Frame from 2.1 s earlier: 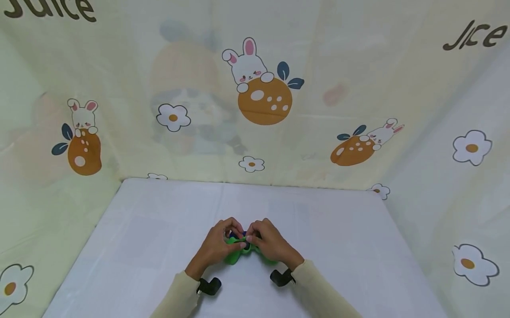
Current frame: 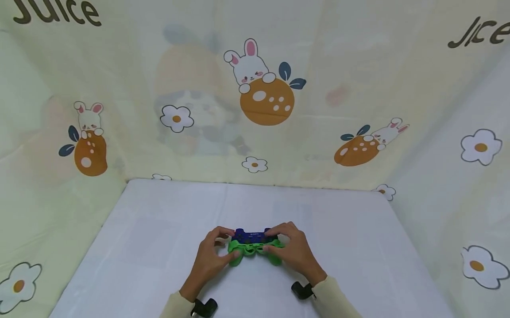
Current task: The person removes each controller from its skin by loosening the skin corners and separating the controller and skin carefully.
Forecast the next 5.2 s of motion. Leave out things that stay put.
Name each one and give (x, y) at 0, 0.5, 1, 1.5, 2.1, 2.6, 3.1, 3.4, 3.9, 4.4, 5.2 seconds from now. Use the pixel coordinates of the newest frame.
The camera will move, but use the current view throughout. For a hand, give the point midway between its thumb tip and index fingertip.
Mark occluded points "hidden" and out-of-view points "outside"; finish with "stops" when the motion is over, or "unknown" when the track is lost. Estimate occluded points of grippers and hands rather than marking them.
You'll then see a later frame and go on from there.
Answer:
right hand: (271, 239) (281, 245) (283, 250) stops

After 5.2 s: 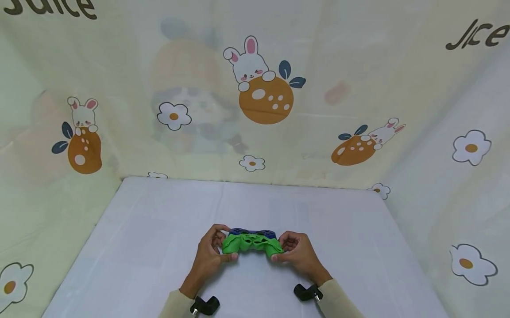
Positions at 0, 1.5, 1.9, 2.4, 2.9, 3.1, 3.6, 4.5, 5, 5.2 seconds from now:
green silicone controller skin: (252, 242) (253, 242) (253, 244) (254, 261) stops
dark blue game controller: (253, 232) (253, 230) (256, 221) stops
left hand: (244, 240) (244, 237) (242, 235) (241, 248) (239, 248) (238, 248) (239, 249) (233, 263) (235, 265) (247, 267)
right hand: (283, 249) (283, 244) (277, 243) (279, 251) (270, 238) (256, 239) (250, 244) (253, 238) (268, 234) (276, 237)

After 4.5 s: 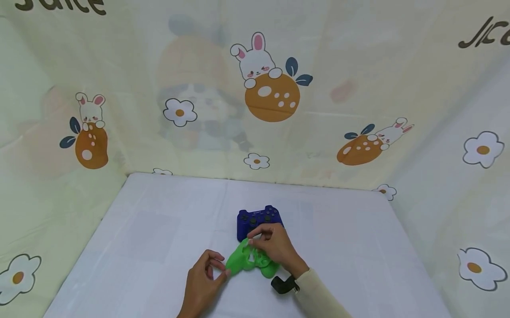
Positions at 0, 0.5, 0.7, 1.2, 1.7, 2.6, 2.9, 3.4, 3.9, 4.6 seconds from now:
left hand: (237, 261) (239, 264) (251, 266) (272, 269) (276, 268) (271, 265) (273, 270) (281, 275) (258, 257) (243, 246)
right hand: (257, 237) (271, 233) (280, 236) (283, 245) (282, 245) (282, 243) (281, 241) (283, 238) (292, 245) (286, 256)

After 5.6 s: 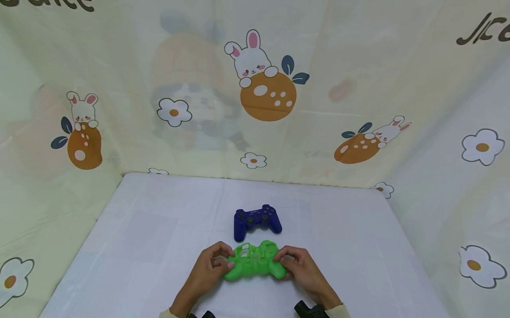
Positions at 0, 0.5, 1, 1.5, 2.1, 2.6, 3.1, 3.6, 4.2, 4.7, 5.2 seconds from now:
green silicone controller skin: (254, 261) (255, 262) (255, 258) (250, 246) (246, 233) (227, 225) (203, 219) (192, 222) (193, 227) stops
left hand: (243, 255) (242, 260) (242, 263) (236, 246) (233, 234) (214, 227) (191, 218) (183, 218) (184, 221) (189, 216) (223, 211)
right hand: (283, 255) (280, 259) (282, 251) (279, 241) (273, 231) (255, 225) (231, 220) (218, 223) (219, 229) (223, 227) (245, 215)

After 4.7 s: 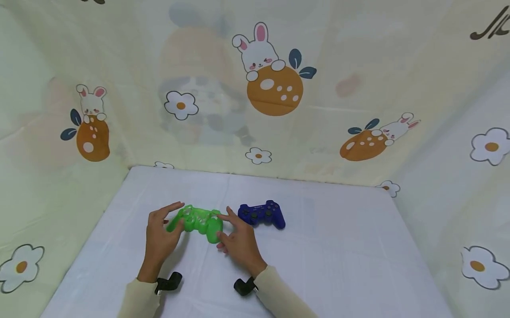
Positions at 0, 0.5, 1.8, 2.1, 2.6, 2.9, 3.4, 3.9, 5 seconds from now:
dark blue game controller: (261, 215) (261, 215) (261, 215) (262, 216) (282, 222) (294, 223) (298, 225) stops
left hand: (194, 211) (227, 207) (259, 211) (260, 213) (280, 216) (292, 217) (295, 219) stops
right hand: (227, 222) (249, 211) (278, 209) (282, 212) (303, 219) (316, 222) (319, 224) stops

